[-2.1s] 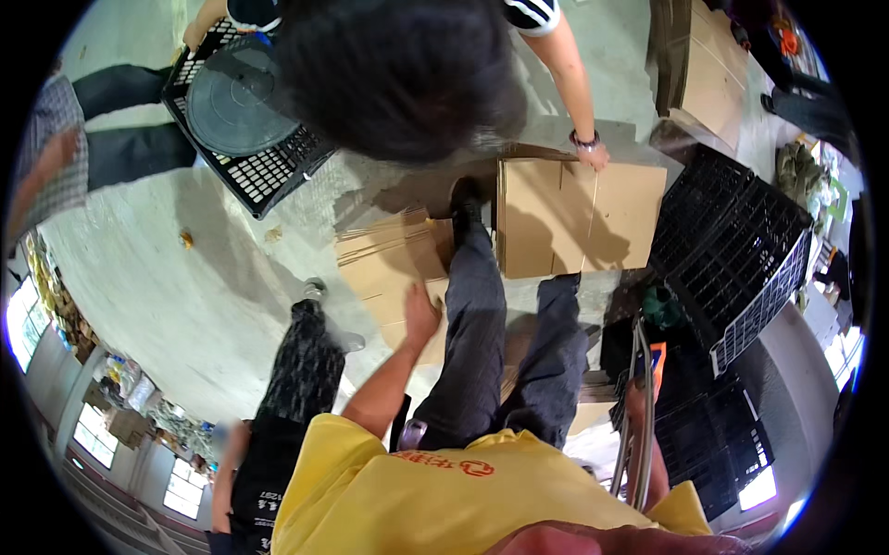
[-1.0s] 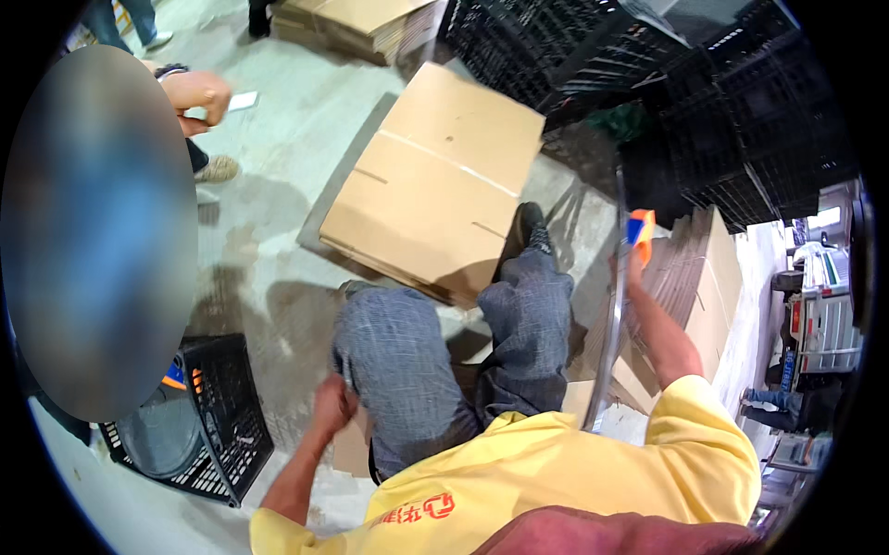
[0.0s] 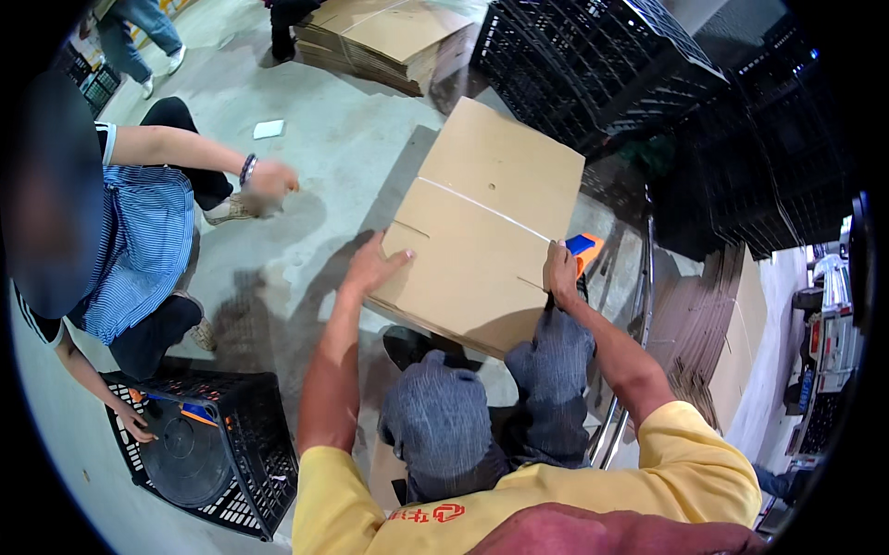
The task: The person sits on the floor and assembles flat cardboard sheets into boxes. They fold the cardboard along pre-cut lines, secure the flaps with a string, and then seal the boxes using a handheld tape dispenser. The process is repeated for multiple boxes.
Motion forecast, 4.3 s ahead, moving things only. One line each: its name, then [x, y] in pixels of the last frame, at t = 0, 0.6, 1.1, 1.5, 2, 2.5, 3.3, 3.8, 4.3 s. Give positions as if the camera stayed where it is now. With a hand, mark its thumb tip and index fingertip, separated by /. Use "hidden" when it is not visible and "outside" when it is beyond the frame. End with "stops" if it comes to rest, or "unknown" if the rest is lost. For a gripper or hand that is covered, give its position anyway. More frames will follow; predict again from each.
bundle of flat cardboard boxes: [479, 222] [352, 232] [317, 239] [255, 258] stops
bundle of flat cardboard boxes: [729, 333] [729, 333] [729, 333] [729, 333] [719, 342] [705, 357] [708, 332] [688, 307] [511, 279]
orange and blue tape dispenser: [582, 253] [439, 168] [415, 184] [418, 273] [408, 297] [441, 294] [402, 333] [375, 379] [340, 400]
white plastic string: [764, 359] [764, 359] [764, 359] [764, 359] [733, 335] [717, 348] [701, 349] [698, 326] [582, 379]
left hand: [408, 256]/[390, 232] [309, 324]/[304, 318] [292, 329]/[259, 326] [389, 277]/[413, 273] [411, 295]/[415, 296] [434, 287]/[437, 291] [419, 348]/[409, 336] [394, 389]/[388, 383] [358, 408]/[347, 410]
right hand: [560, 242]/[550, 252] [412, 195]/[417, 186] [410, 219]/[408, 211] [415, 340]/[412, 331] [677, 359]/[710, 350] [665, 356]/[681, 348] [737, 343]/[728, 345] [760, 307]/[756, 307] [589, 191]/[610, 212]

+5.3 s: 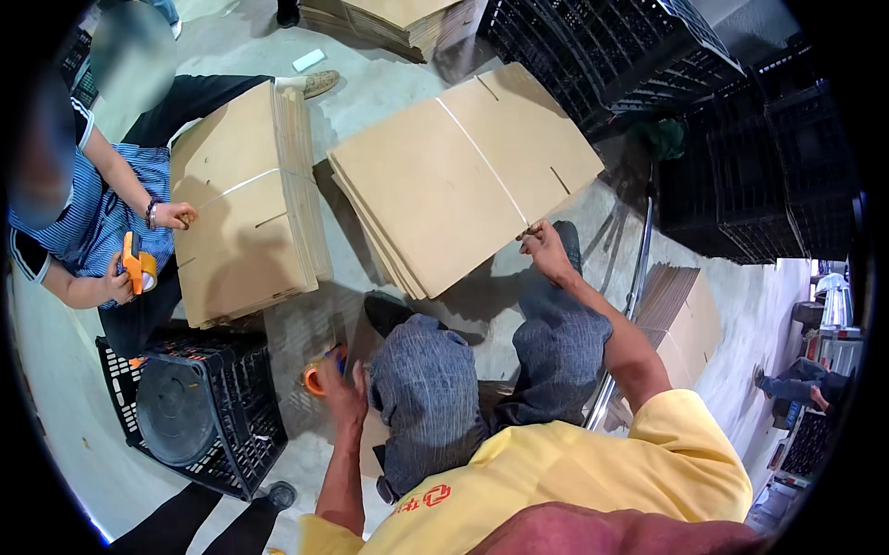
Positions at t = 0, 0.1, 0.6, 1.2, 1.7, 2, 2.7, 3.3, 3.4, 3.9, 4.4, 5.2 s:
bundle of flat cardboard boxes: [465, 178] [465, 177] [467, 181] [485, 101] [452, 166] [457, 175] stops
white plastic string: [483, 162] [483, 159] [482, 156] [557, 77] [461, 155] [475, 151] [485, 156] [481, 157] [482, 157] [486, 169] [490, 156] [489, 159]
left hand: [362, 362]/[340, 347] [364, 266]/[347, 249] [422, 129]/[414, 130] [472, 184]/[494, 143] [378, 194]/[360, 160] [396, 226]/[366, 189] [464, 153]/[466, 153] [472, 150]/[475, 149] [474, 158]/[476, 157] [479, 177]/[477, 175] [472, 174]/[476, 174] [471, 183]/[471, 176]
right hand: [526, 233]/[530, 230] [543, 218]/[539, 223] [551, 202]/[538, 211] [524, 203]/[506, 190] [584, 243]/[589, 244] [510, 195]/[519, 178] [502, 208]/[501, 197] [502, 204]/[502, 196] [505, 203]/[503, 195] [493, 200]/[491, 187] [477, 192]/[476, 188] [478, 196]/[475, 193]

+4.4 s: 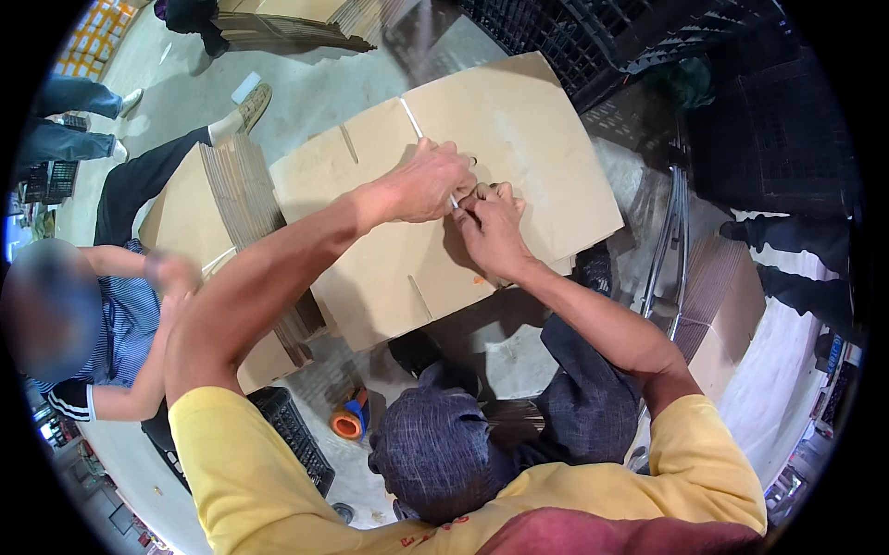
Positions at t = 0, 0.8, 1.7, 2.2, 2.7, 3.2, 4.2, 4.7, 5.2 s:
white plastic string: [453, 201] [453, 204] [449, 189] [446, 179] [453, 180] [461, 211] [420, 370] [310, 454] [365, 426]
left hand: [449, 196]/[453, 196] [449, 210]/[447, 201] [440, 186]/[432, 177] [444, 182]/[435, 173] [444, 180]/[440, 171] [447, 180]/[445, 177] [402, 375]/[414, 367] [226, 512]/[224, 505] [392, 471]/[393, 460]
right hand: [461, 216]/[458, 210] [463, 221]/[458, 217] [459, 206]/[466, 211] [458, 194]/[458, 188] [469, 191]/[469, 184] [516, 253]/[514, 243] [499, 190]/[493, 160] [492, 382]/[502, 377] [470, 245]/[481, 256]

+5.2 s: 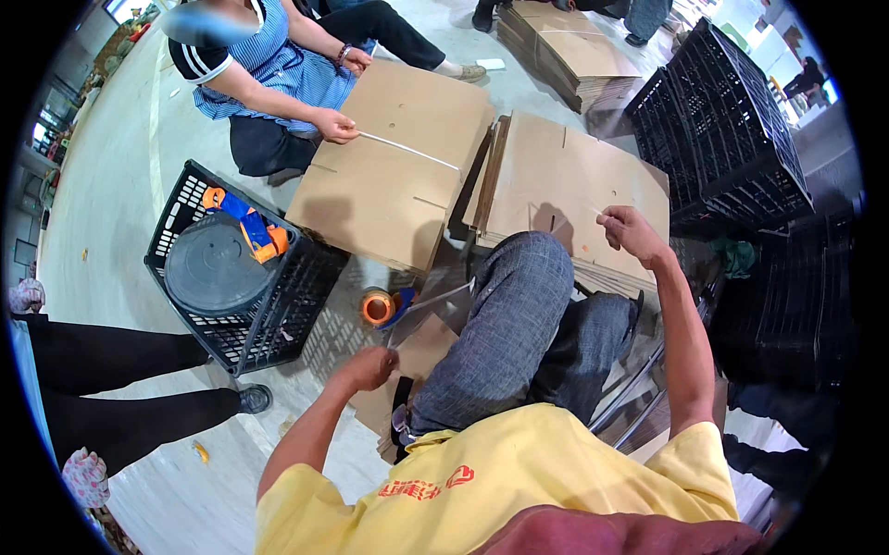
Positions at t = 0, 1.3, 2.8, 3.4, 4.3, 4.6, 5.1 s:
bundle of flat cardboard boxes: [393, 164] [404, 188] [450, 90] [670, 202] [697, 242] [697, 233] [700, 246]
left hand: [388, 374]/[394, 367] [379, 160]/[384, 156] [547, 144]/[565, 127] [704, 336]/[704, 328] [718, 379]/[718, 381] [714, 368]/[714, 370] [712, 370]/[709, 370]
right hand: [608, 215]/[606, 226] [609, 230]/[617, 213] [516, 190]/[501, 185] [616, 317]/[609, 290] [657, 360]/[654, 336] [655, 354]/[651, 330] [653, 362]/[655, 337]

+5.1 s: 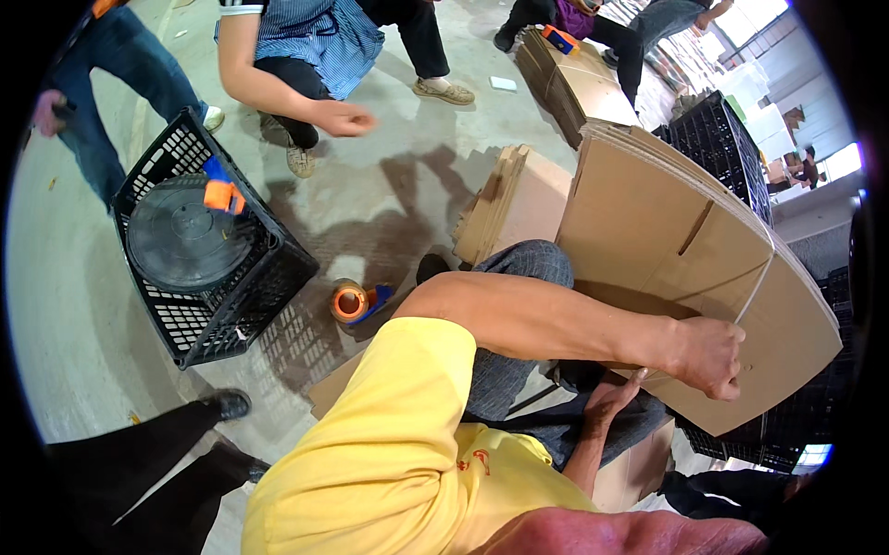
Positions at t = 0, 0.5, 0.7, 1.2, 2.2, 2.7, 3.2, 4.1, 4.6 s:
bundle of flat cardboard boxes: [694, 271] [696, 275] [694, 275] [688, 289] [604, 272] [599, 283] [597, 280] [574, 262] [550, 256]
left hand: [712, 376]/[712, 375] [711, 378]/[710, 373] [709, 374]/[709, 368] [697, 372]/[697, 370] [634, 294]/[644, 298] [631, 296]/[637, 299] [623, 291]/[625, 294] [545, 284]/[548, 277] [555, 261]/[562, 255]
right hand: [644, 373]/[643, 351] [646, 375]/[645, 353] [642, 374]/[640, 354] [640, 371]/[635, 357] [580, 336]/[575, 338] [577, 344]/[571, 341] [572, 342]/[563, 341] [571, 299]/[571, 288] [571, 284]/[578, 274]

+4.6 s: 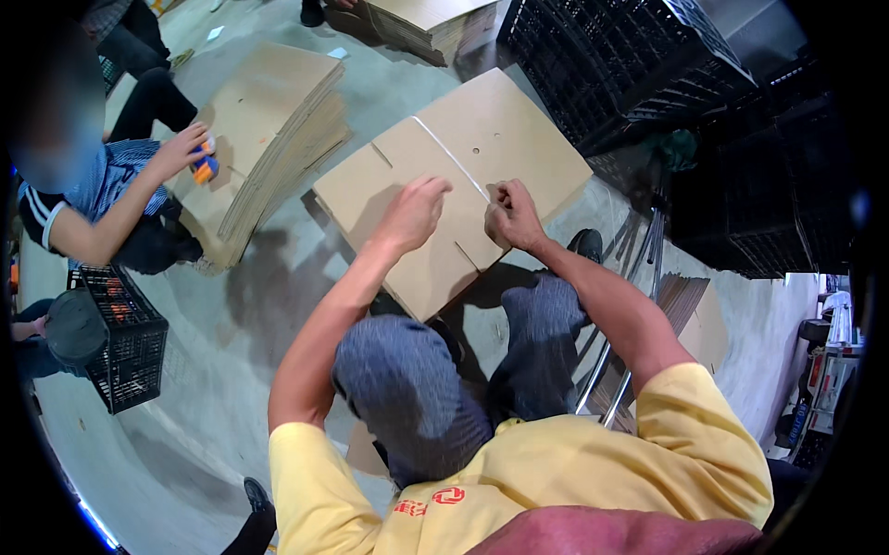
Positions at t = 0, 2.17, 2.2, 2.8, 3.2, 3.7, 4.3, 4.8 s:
left hand: [443, 199]/[450, 186] [462, 191]/[458, 188] [462, 191]/[459, 187] [474, 195]/[472, 190] [475, 196]/[472, 191] [468, 192]/[468, 186] [470, 190]/[466, 180] [476, 204]/[471, 200]
right hand: [496, 204]/[498, 187] [482, 205]/[483, 214] [482, 205]/[483, 214] [484, 207]/[480, 202] [483, 205]/[478, 199] [483, 210]/[482, 204] stops

